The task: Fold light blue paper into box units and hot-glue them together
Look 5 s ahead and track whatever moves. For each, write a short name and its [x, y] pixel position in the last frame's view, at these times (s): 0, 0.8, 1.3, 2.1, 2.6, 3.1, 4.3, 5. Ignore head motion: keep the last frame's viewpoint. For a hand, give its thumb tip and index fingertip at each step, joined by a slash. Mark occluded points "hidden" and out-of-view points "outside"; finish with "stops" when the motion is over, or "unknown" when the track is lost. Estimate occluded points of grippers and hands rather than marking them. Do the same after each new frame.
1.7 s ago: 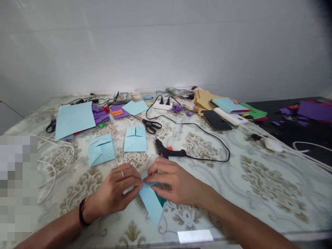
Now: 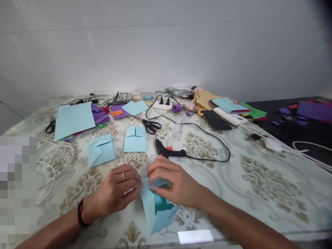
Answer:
light blue folded paper box unit: [158, 206] [158, 209] [157, 204] [157, 205] [148, 183] [143, 177] [146, 179] [147, 179]
left hand: [140, 185]/[144, 190] [141, 186]/[146, 191] [141, 184]/[144, 189] [139, 183]/[146, 181] [138, 174]/[141, 171] [133, 166]/[134, 164] [142, 171]/[138, 183] [143, 174]/[139, 182]
right hand: [152, 184]/[150, 188] [148, 185]/[149, 191] [148, 183]/[150, 188] [149, 181]/[148, 186] [152, 186]/[144, 173] [153, 175]/[144, 154] [149, 171]/[147, 160] [149, 171]/[148, 161]

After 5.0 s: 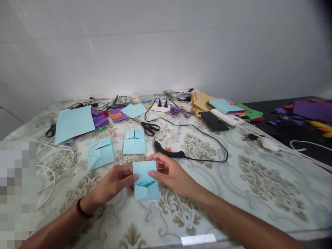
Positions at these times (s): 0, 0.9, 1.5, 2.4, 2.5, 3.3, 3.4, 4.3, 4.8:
light blue folded paper box unit: [146, 181] [146, 177] [138, 169] [139, 177] [136, 182] [140, 195] [143, 189] [145, 194] [153, 201]
left hand: [142, 175]/[138, 184] [131, 161]/[133, 175] [136, 168]/[131, 169] [139, 175]/[137, 173] [140, 178]/[139, 166] [139, 185]/[145, 178] [138, 181]/[142, 175] [140, 179]/[143, 173] [142, 181]/[146, 177]
right hand: [148, 172]/[147, 163] [149, 171]/[147, 161] [146, 176]/[144, 161] [146, 178]/[144, 167] [147, 179]/[143, 168] [146, 178]/[141, 167] [148, 173]/[143, 165] [153, 173]/[144, 176] [152, 176]/[145, 180]

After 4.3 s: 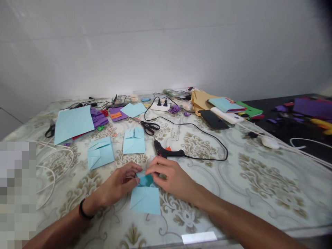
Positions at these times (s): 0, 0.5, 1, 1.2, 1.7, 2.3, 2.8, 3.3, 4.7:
light blue folded paper box unit: [145, 194] [153, 200] [157, 203] [157, 201] [156, 188] [154, 179] [153, 182] [153, 183] [148, 175]
black hot glue gun: [164, 151] [164, 151] [164, 151] [164, 151] [164, 151] [178, 146] [170, 168] [163, 171] [164, 171]
left hand: [140, 178]/[143, 173] [142, 181]/[145, 176] [140, 191]/[147, 189] [140, 189]/[143, 187] [140, 184]/[143, 182] [137, 177]/[140, 173] [138, 177]/[140, 174] [137, 177]/[141, 172] [136, 174]/[139, 172]
right hand: [153, 172]/[144, 176] [152, 175]/[144, 180] [154, 176]/[149, 185] [153, 175]/[148, 179] [172, 157]/[165, 150] [175, 152]/[174, 153] [161, 178]/[171, 176] [158, 179]/[167, 179] [162, 173]/[171, 177]

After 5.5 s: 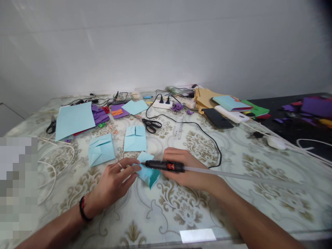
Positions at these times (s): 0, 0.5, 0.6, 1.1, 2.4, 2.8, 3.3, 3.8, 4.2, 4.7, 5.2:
light blue folded paper box unit: [149, 172] [150, 172] [150, 172] [149, 172] [157, 199] [159, 205] [158, 207] [157, 206] [156, 201] [157, 207] [155, 201]
black hot glue gun: [165, 166] [166, 165] [166, 165] [166, 163] [171, 148] stops
left hand: [136, 172]/[140, 170] [136, 173]/[140, 169] [136, 173]/[140, 169] [136, 172]/[141, 169] [143, 184]/[147, 175] [145, 186]/[148, 181] [143, 184]/[147, 185] [143, 183]/[149, 182] [142, 182]/[149, 182] [142, 185]/[146, 187] [139, 183]/[143, 185]
right hand: [162, 168]/[172, 173] [164, 168]/[173, 172] [163, 168]/[172, 172] [162, 166]/[170, 170] [155, 176]/[150, 177] [154, 176]/[150, 180] [155, 178]/[150, 182] [153, 178]/[153, 186] [153, 176]/[150, 181] [152, 181]/[150, 187] [156, 176]/[154, 183]

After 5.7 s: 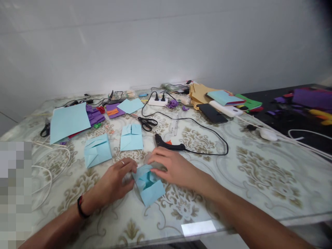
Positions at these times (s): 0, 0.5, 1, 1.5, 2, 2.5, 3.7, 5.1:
light blue folded paper box unit: [148, 185] [149, 194] [151, 194] [150, 186] [146, 182] [146, 182] [148, 185] [144, 178]
black hot glue gun: [166, 145] [166, 145] [166, 145] [166, 145] [166, 145] [166, 145] [165, 144] [167, 160]
left hand: [134, 177]/[138, 175] [138, 180]/[142, 169] [139, 182]/[143, 177] [143, 203]/[145, 165] [143, 196]/[143, 165] [141, 195]/[144, 169] [139, 202]/[140, 176] [138, 193]/[138, 173]
right hand: [151, 171]/[148, 166] [146, 176]/[145, 180] [146, 178]/[144, 180] [150, 166]/[148, 170] [149, 169]/[144, 171] [148, 169]/[141, 171] [173, 149]/[162, 142] [164, 166]/[175, 166]

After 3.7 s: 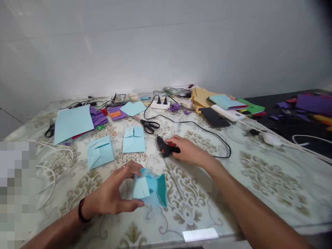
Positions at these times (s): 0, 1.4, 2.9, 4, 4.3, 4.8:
light blue folded paper box unit: [150, 187] [146, 180] [146, 181] [146, 180] [146, 178] [148, 188]
black hot glue gun: [167, 147] [170, 163] [168, 168] [167, 169] [171, 147] [167, 145]
left hand: [141, 204]/[142, 178] [140, 196]/[140, 176] [140, 194]/[141, 177] [140, 194]/[140, 171] [140, 195]/[140, 167] [141, 205]/[138, 175]
right hand: [175, 152]/[164, 144] [167, 168]/[177, 169] [165, 173]/[177, 173] [159, 178]/[172, 176] [163, 152]/[172, 155] [171, 149]/[165, 143]

